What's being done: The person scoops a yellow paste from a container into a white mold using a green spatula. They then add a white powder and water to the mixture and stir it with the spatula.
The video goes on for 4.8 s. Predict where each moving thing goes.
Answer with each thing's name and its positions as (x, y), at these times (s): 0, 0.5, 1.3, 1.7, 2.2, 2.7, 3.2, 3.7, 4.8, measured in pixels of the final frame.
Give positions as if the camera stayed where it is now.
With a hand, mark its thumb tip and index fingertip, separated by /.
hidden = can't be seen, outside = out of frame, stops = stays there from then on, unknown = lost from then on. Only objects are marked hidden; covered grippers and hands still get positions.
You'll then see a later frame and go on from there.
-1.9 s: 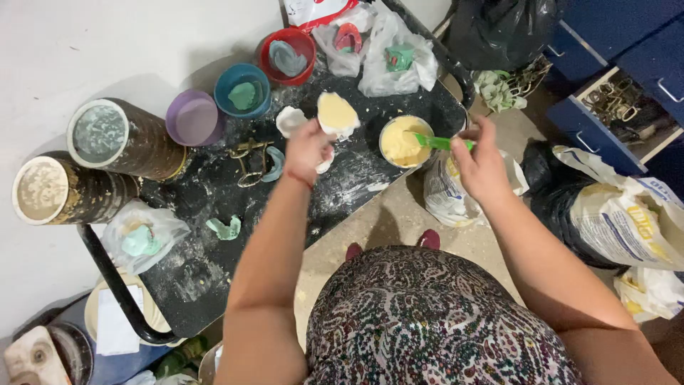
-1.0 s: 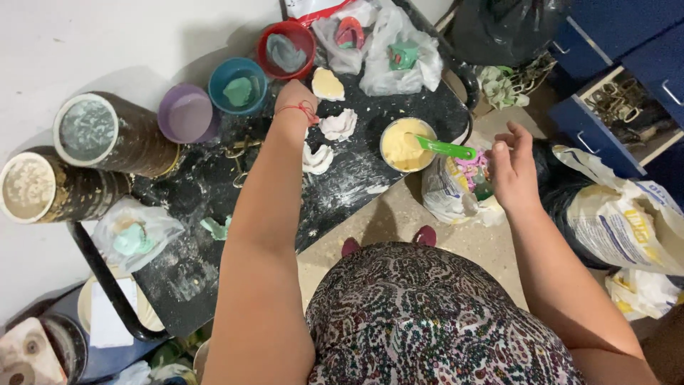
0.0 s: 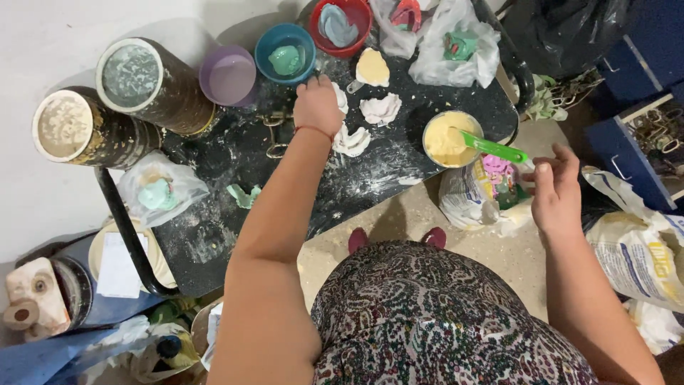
green spatula: (491, 148) (491, 148) (491, 148) (491, 148) (491, 148) (491, 148) (491, 148) (491, 148) (485, 163)
U-shaped white dental mold: (352, 142) (352, 142) (352, 142) (352, 142) (353, 137) (443, 161) (463, 164) (462, 167) (406, 148)
rounded white dental mold: (338, 99) (349, 87) (329, 100) stops
pinkish-white dental mold: (381, 109) (381, 109) (381, 109) (410, 122) (404, 121) stops
left hand: (342, 113)/(322, 76) (361, 107)/(340, 58) (394, 137)/(355, 104) (410, 145)/(410, 101) (370, 153)/(330, 122) (447, 183)/(423, 129) (458, 195)/(439, 126) (456, 194)/(439, 128) (427, 166)/(393, 133)
right hand: (543, 164)/(554, 148) (553, 171)/(565, 155) (552, 169)/(562, 153) (544, 167)/(557, 150) (549, 167)/(557, 151) (446, 194)/(464, 141) (470, 178)/(480, 144) (466, 187)/(483, 140) (507, 161)/(495, 153)

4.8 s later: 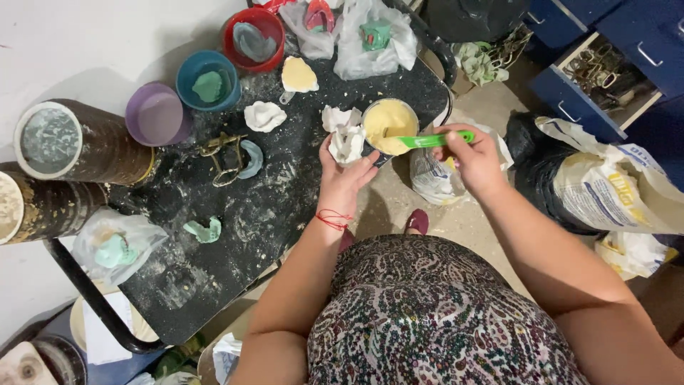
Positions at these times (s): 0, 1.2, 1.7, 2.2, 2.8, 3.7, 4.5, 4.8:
green spatula: (427, 141) (433, 138) (438, 148) (448, 135) (424, 150) (420, 130) (414, 124) (408, 120)
U-shaped white dental mold: (346, 145) (373, 136) (370, 137) (373, 137) (373, 141) (306, 141) (333, 162) (371, 152)
left hand: (370, 159)/(334, 133) (397, 152)/(346, 112) (389, 155)/(342, 114) (386, 158)/(342, 111) (397, 159)/(348, 113) (336, 148)/(274, 120) (355, 176)/(306, 142) (391, 166)/(346, 126)
right hand: (446, 135)/(434, 129) (430, 149)/(435, 135) (434, 156)/(437, 146) (454, 144)/(459, 133) (427, 153)/(431, 144) (421, 135)/(421, 129) (407, 129)/(408, 126) (405, 116)/(405, 113)

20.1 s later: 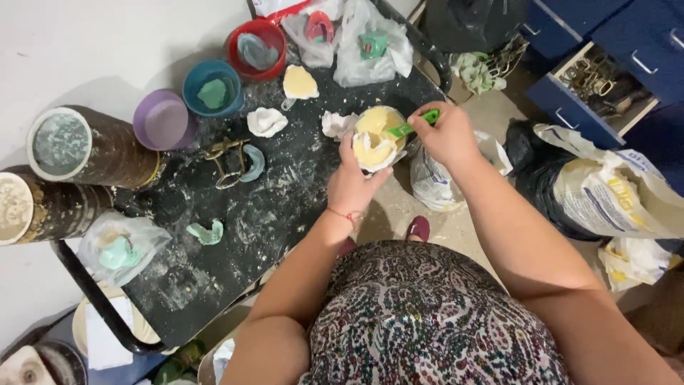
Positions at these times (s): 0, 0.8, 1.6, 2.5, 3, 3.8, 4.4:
green spatula: (413, 124) (436, 134) (417, 152) (421, 122) (415, 145) (433, 144) (427, 157)
U-shaped white dental mold: (373, 151) (373, 146) (369, 148) (332, 138) (348, 144) (370, 145) (379, 146)
left hand: (392, 167)/(352, 133) (391, 167)/(346, 123) (391, 167)/(346, 120) (355, 153)/(303, 120) (369, 157)/(329, 133) (386, 165)/(344, 117) (395, 169)/(356, 119)
right hand: (416, 118)/(415, 119) (447, 129)/(447, 121) (424, 151)/(425, 145) (427, 125)/(424, 113) (426, 141)/(421, 135) (436, 153)/(442, 136) (431, 166)/(435, 156)

